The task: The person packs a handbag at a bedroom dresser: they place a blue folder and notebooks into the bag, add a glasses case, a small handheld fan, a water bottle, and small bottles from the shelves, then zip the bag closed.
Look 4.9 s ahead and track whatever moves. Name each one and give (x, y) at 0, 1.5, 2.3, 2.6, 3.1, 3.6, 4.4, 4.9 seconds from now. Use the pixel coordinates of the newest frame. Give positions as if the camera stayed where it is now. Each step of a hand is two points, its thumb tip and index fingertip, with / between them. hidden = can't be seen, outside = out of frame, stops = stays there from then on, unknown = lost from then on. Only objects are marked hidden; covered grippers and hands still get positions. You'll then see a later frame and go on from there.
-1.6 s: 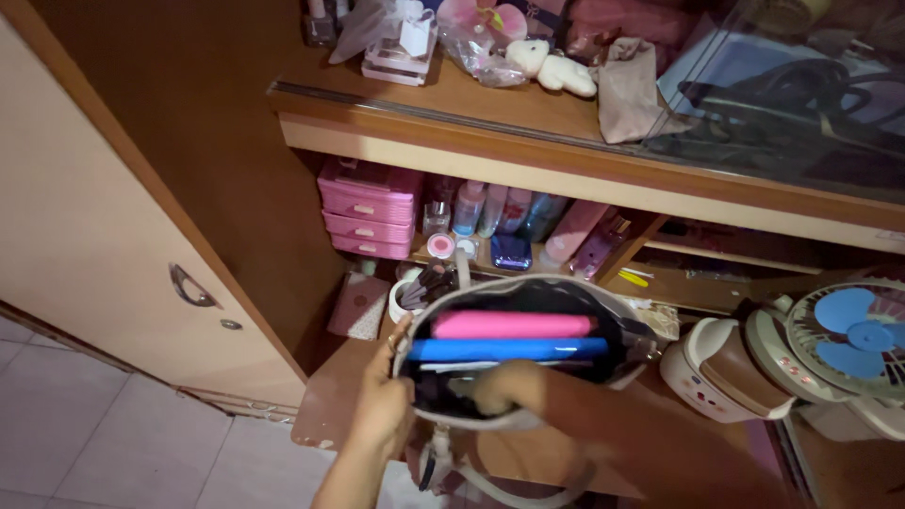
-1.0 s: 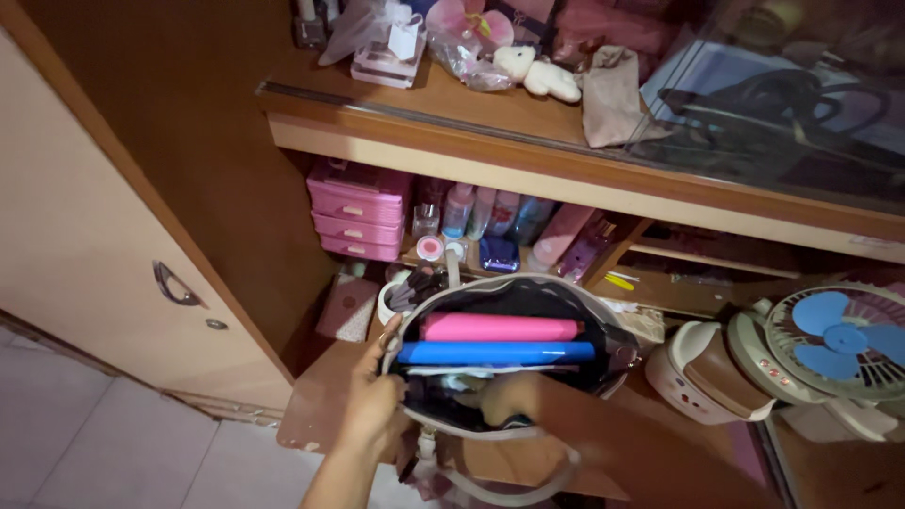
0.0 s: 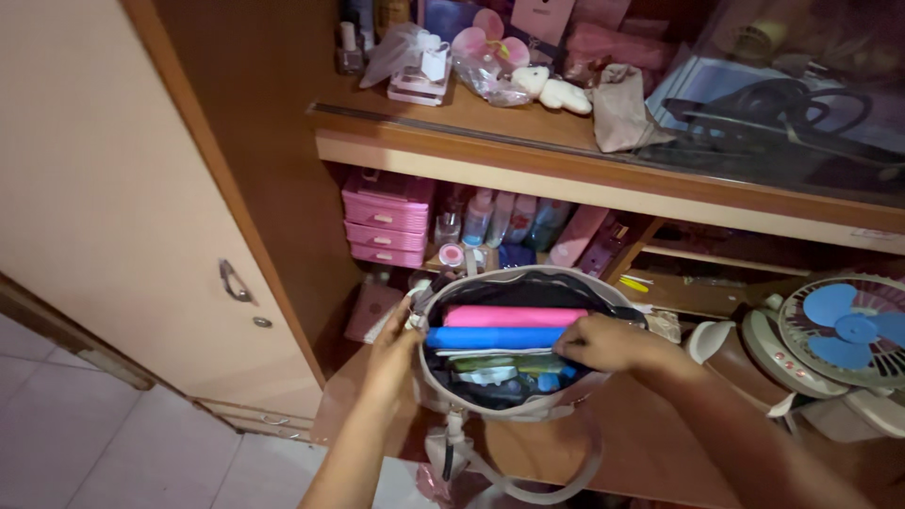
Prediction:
beige handbag: (520, 351) (521, 353) (521, 353) (520, 350) (519, 350) (519, 348) (522, 369) (529, 377)
pale pink wallet: (372, 311) (388, 291) (540, 268) (501, 338) (471, 349) (459, 352) (587, 355) (558, 353)
left hand: (418, 335)/(411, 299) (412, 330)/(375, 292) (465, 314)/(446, 246) (439, 367)/(404, 300) (435, 402)/(409, 329) (440, 390)/(412, 324) (581, 449)/(580, 436) (586, 432)/(581, 434)
right hand: (564, 351)/(560, 351) (453, 297)/(442, 281) (565, 284)/(567, 245) (523, 349)/(512, 320) (481, 364)/(478, 338) (471, 366)/(461, 339) (601, 343)/(593, 325) (617, 387)/(613, 388)

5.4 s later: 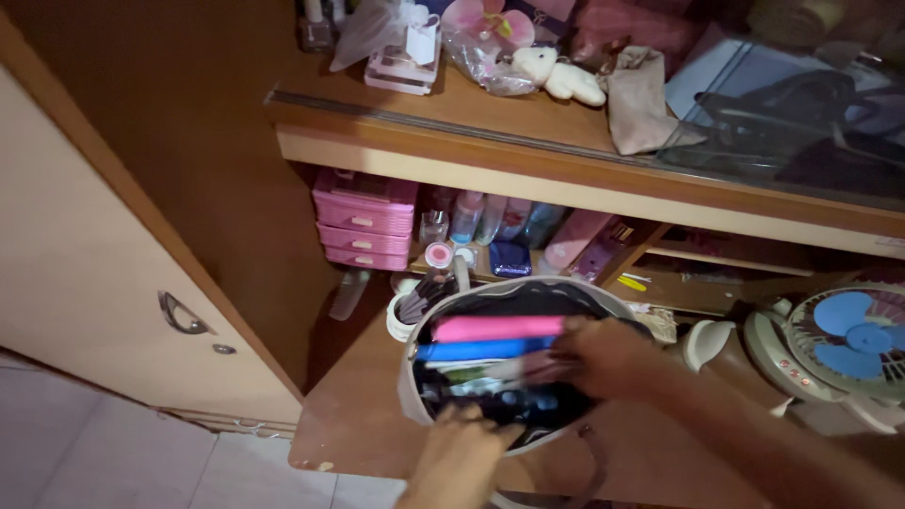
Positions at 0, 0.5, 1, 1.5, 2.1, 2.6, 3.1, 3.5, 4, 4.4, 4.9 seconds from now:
beige handbag: (516, 368) (509, 354) (516, 360) (516, 358) (514, 357) (512, 365) (512, 361) (512, 357) (540, 341) hidden hidden
pale pink wallet: (529, 369) (439, 361) (434, 370) (429, 371) (438, 367) (463, 380) stops
left hand: (495, 452)/(518, 424) (413, 383)/(377, 336) (417, 395)/(394, 347) (419, 402)/(396, 351) (415, 393)/(388, 337) (419, 352)/(414, 312) (454, 380)/(453, 370) (448, 419)/(475, 380) (500, 344)/(518, 315) (630, 172)/(659, 127) outside
right hand: (562, 374)/(555, 361) (472, 371)/(466, 357) (461, 374)/(452, 363) (451, 383)/(448, 373) (477, 375)/(458, 369) (583, 367)/(567, 344) (612, 381)/(594, 364) (605, 392)/(587, 368) (639, 339)/(622, 319) (783, 235)/(732, 212) outside

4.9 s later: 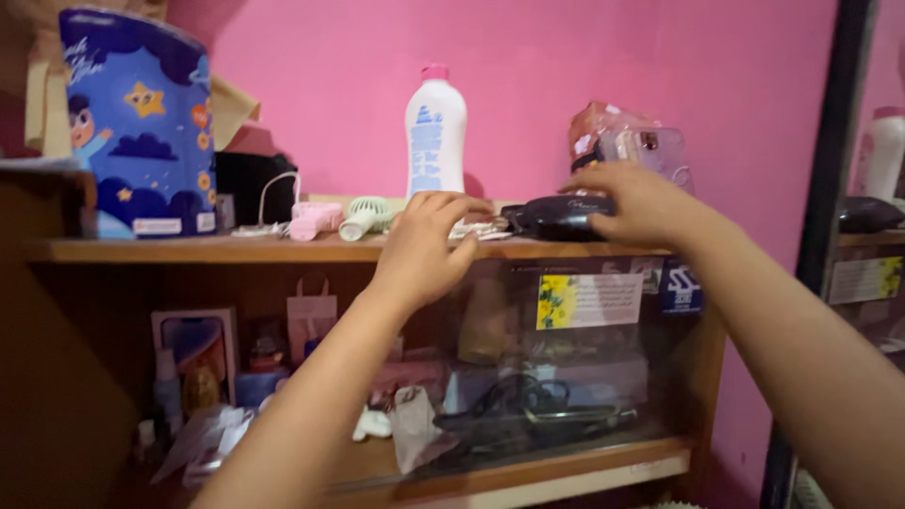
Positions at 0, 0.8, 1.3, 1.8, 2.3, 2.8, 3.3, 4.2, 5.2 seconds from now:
black glasses case: (568, 216) (564, 207) (475, 221) (313, 490) outside outside outside outside outside
left hand: (472, 240)/(482, 215) (478, 231)/(479, 194) (430, 279)/(378, 208) outside/(268, 417) outside outside outside outside outside
right hand: (592, 219)/(561, 187) (583, 238)/(557, 179) (497, 262)/(462, 180) outside/(310, 450) outside outside outside outside outside

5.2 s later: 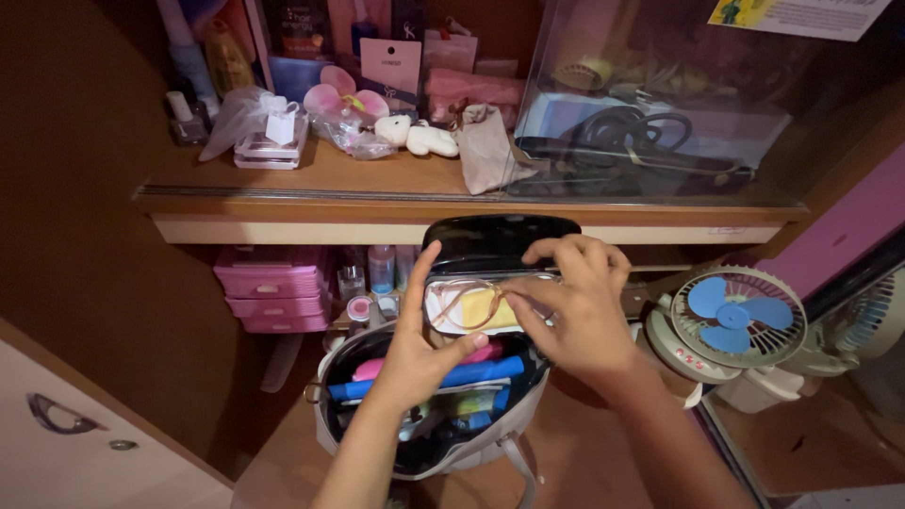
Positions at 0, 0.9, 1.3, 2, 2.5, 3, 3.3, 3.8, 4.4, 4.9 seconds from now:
black glasses case: (498, 276) (478, 271) (479, 267) (478, 262) (473, 267) (476, 279) (480, 278) (467, 282) (462, 284) (459, 277)
pink-framed eyeglasses: (488, 303) (517, 255) (493, 276) (472, 291) (472, 282) hidden hidden hidden hidden hidden
left hand: (486, 341)/(437, 245) (471, 331)/(417, 246) (471, 330)/(417, 241) (468, 324)/(415, 230) (456, 315)/(408, 240) (402, 285)/(404, 247) (412, 274)/(411, 250) (429, 288)/(403, 255) (425, 295)/(398, 259) (441, 286)/(385, 247)
right hand: (513, 301)/(509, 289) (540, 261)/(544, 249) (515, 279)/(516, 263) (501, 288)/(496, 267) (569, 235)/(533, 217) (555, 260)/(542, 249) (557, 267)/(538, 243) (519, 277)/(511, 244) (509, 286)/(503, 251) (501, 288)/(509, 247)

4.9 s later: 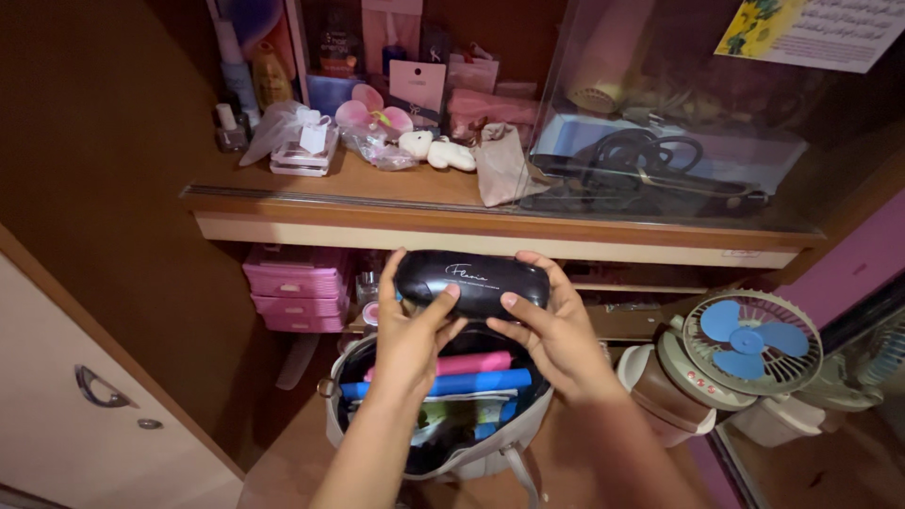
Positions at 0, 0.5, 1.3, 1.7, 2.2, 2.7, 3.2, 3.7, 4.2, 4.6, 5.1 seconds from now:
beige handbag: (444, 410) (444, 410) (444, 410) (444, 410) (444, 410) (444, 410) (439, 407) (448, 421) (455, 420) (456, 419) (464, 409)
black glasses case: (471, 286) (470, 290) (470, 290) (468, 278) (471, 276) (510, 299) (477, 383) (517, 424) (515, 437) (519, 446) hidden
left hand: (453, 293)/(402, 254) (450, 296)/(401, 259) (459, 299)/(390, 257) (456, 289)/(382, 254) (462, 285)/(409, 247) (436, 367)/(431, 329) (466, 485)/(472, 470) outside outside (500, 506)/(501, 505) (511, 493)/(509, 490)
right hand: (511, 298)/(521, 259) (505, 302)/(516, 266) (502, 308)/(519, 270) (503, 293)/(517, 259) (507, 279)/(513, 259) (540, 282)/(538, 263) (481, 389)/(470, 353) (521, 420)/(491, 395) (547, 428)/(542, 425) (538, 443)/(538, 438) (558, 400)/(556, 396)

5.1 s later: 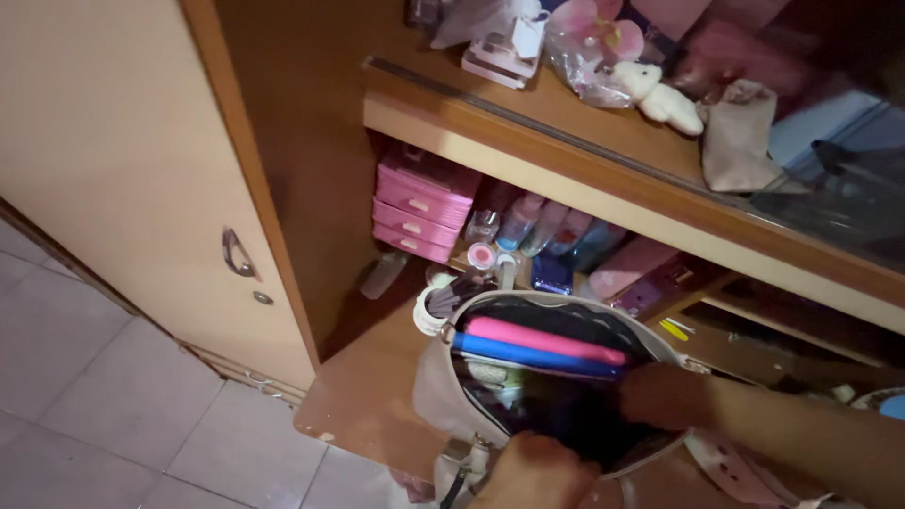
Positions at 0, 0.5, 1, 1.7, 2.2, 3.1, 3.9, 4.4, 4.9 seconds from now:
beige handbag: (552, 389) (542, 392) (538, 382) (541, 381) (533, 392) (535, 380) (556, 368) stops
left hand: (575, 488)/(571, 483) (589, 474)/(585, 470) (571, 404)/(568, 400) (424, 435)/(443, 411) (448, 461)/(487, 435) (526, 449)/(545, 426) (515, 125)/(519, 84) (436, 8)/outside (458, 192)/(466, 83)
right hand: (639, 410)/(636, 404) (646, 409)/(644, 407) (669, 461)/(645, 430) (609, 429)/(606, 420) (603, 470)/(584, 439) (619, 339)/(618, 320) (539, 240)/(546, 169) (507, 130)/(487, 91) (488, 28)/outside

